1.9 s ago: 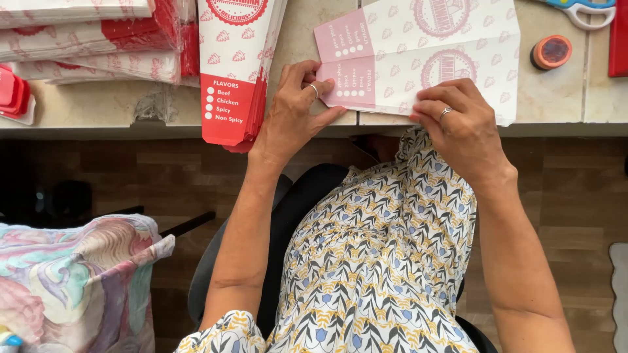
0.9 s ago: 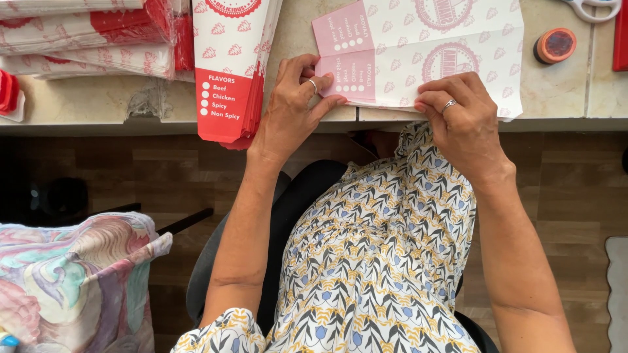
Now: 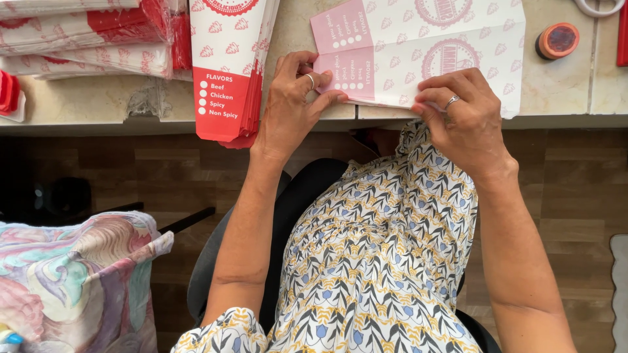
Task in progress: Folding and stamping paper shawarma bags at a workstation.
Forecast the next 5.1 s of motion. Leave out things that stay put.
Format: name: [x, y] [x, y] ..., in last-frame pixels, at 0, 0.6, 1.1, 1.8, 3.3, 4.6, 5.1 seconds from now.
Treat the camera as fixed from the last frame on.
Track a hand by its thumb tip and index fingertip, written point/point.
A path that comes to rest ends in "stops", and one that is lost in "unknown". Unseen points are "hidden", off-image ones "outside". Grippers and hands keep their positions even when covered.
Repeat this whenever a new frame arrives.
left hand: [345, 95]/[329, 81] [342, 90]/[329, 78] [342, 99]/[328, 74] [334, 80]/[325, 83] [370, 116]/[383, 86] [376, 159]/[413, 90] [379, 149]/[409, 88]
right hand: [415, 97]/[421, 97] [409, 88]/[421, 95] [377, 92]/[384, 94] [384, 88]/[391, 86] [419, 89]/[427, 89] [442, 98]/[455, 92] [462, 96]/[480, 92]

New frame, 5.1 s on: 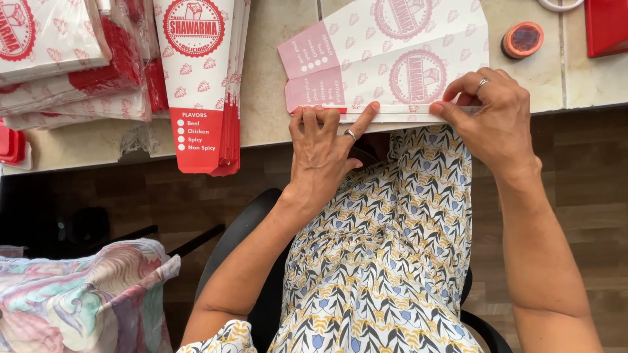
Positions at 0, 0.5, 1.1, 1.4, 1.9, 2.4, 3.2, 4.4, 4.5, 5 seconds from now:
printed paper shawarma bag: [392, 55] [394, 57] [391, 55] [393, 55] [395, 53] [385, 54] [382, 53] [382, 56] stops
small round orange cap: [523, 40] [523, 40] [415, 97] [485, 110] [487, 106] [417, 110] [430, 108] [326, 112] [319, 111] [283, 109]
left hand: [359, 164]/[376, 105] [356, 162]/[375, 105] [359, 160]/[374, 107] [357, 160]/[373, 109] [361, 156]/[376, 104] [344, 132]/[333, 109] [325, 117]/[331, 104] [356, 130]/[331, 102] [365, 125]/[349, 105] [292, 111]/[281, 102]
right hand: [432, 106]/[448, 101] [478, 99]/[486, 100] [399, 109]/[410, 97] [465, 116]/[478, 104] [466, 111]/[483, 99] [395, 121]/[407, 102] [414, 126]/[427, 92] [373, 126]/[376, 119] [371, 125]/[373, 117] [371, 118]/[374, 119]

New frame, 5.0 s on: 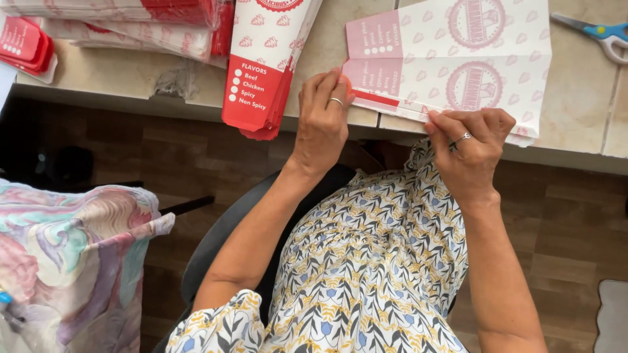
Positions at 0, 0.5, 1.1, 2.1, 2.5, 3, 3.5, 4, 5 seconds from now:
printed paper shawarma bag: [453, 59] [453, 57] [448, 56] [440, 51] [429, 43] [441, 68] [448, 72] stops
small round orange cap: [342, 87] [345, 79] [320, 68] stops
left hand: [349, 91]/[344, 79] [350, 82]/[345, 69] [406, 123]/[408, 116] [420, 120]/[411, 87] [421, 121]/[411, 89] [407, 112]/[406, 98] [377, 74]/[378, 82] [376, 70]/[374, 81] [376, 66]/[379, 76]
right hand: [427, 116]/[431, 117] [427, 117]/[432, 116] [424, 104]/[433, 106] outside [449, 31]/[451, 31] [419, 91]/[421, 92] [418, 94]/[419, 95] [487, 106]/[487, 106] [511, 116]/[511, 120]

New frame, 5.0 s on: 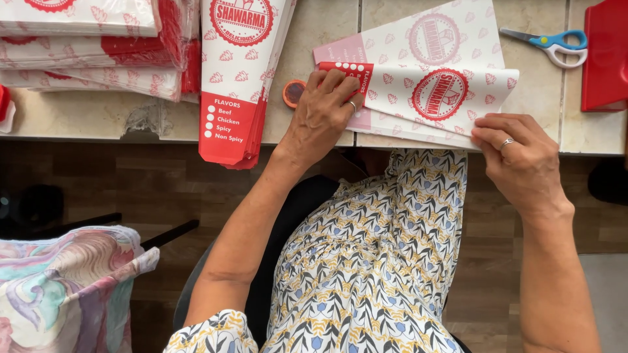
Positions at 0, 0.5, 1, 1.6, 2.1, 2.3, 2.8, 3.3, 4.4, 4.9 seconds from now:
printed paper shawarma bag: [418, 94] [420, 95] [426, 96] [425, 98] [414, 93] [408, 89] [402, 81] [414, 81] [417, 86] [425, 97]
small round orange cap: [294, 93] [294, 93] [294, 93] [294, 93] [294, 93] [294, 93] [371, 77] [324, 70] [505, 73] [367, 74]
left hand: [348, 91]/[351, 100] [352, 93]/[356, 106] [350, 96]/[357, 105] [367, 111]/[389, 108] [412, 149]/[404, 104] [416, 150]/[400, 127] [413, 148]/[400, 127] [414, 150]/[406, 120] [419, 151]/[414, 113] [409, 152]/[415, 116]
right hand: [477, 128]/[477, 133] [475, 130]/[478, 134] [477, 130]/[478, 134] [472, 135]/[451, 128] [446, 134]/[453, 126] [381, 97]/[379, 89] [372, 76]/[362, 68] [322, 75]/[314, 61] [494, 81]/[504, 69] [361, 84]/[355, 70]

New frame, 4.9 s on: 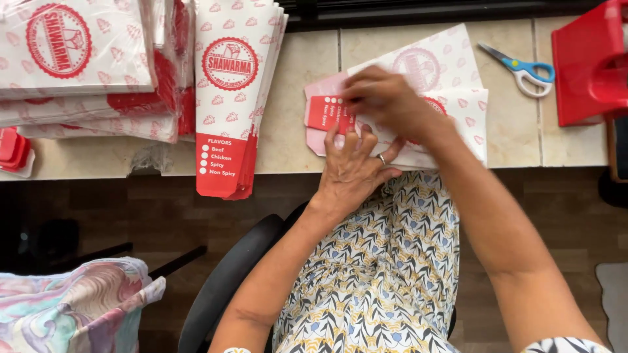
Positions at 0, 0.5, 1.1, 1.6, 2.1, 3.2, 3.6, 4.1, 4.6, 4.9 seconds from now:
printed paper shawarma bag: [404, 120] [412, 120] [403, 115] [239, 96] [237, 103] stops
printed paper shawarma bag: [422, 71] [422, 71] [422, 71] [422, 71] [422, 71] [407, 97] stops
small round orange cap: [353, 101] [459, 136] [523, 125] [522, 126] hidden [526, 122] stops
left hand: [400, 170]/[401, 136] [366, 149]/[405, 133] [378, 109]/[410, 98] [261, 133]/[209, 111] [276, 121]/[214, 97] [378, 149]/[372, 143] [376, 151]/[371, 140] stops
right hand: [349, 110]/[342, 98] [451, 138]/[455, 127] [514, 126]/[527, 121] [510, 129]/[526, 122] [489, 132]/[498, 124] [433, 156]/[437, 149] stops

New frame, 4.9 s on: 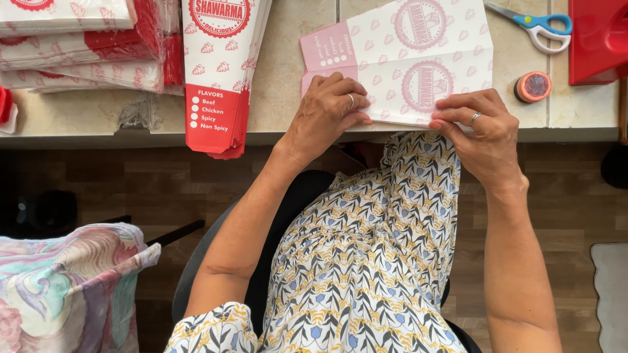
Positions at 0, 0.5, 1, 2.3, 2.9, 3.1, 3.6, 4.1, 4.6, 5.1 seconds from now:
printed paper shawarma bag: [405, 60] [406, 60] [404, 60] [399, 62] [396, 59] [394, 57] [394, 50] [399, 43] stops
right hand: [430, 119]/[434, 115] [429, 118]/[433, 116] [388, 117]/[394, 114] [388, 113]/[393, 112] [388, 112]/[393, 111] stops

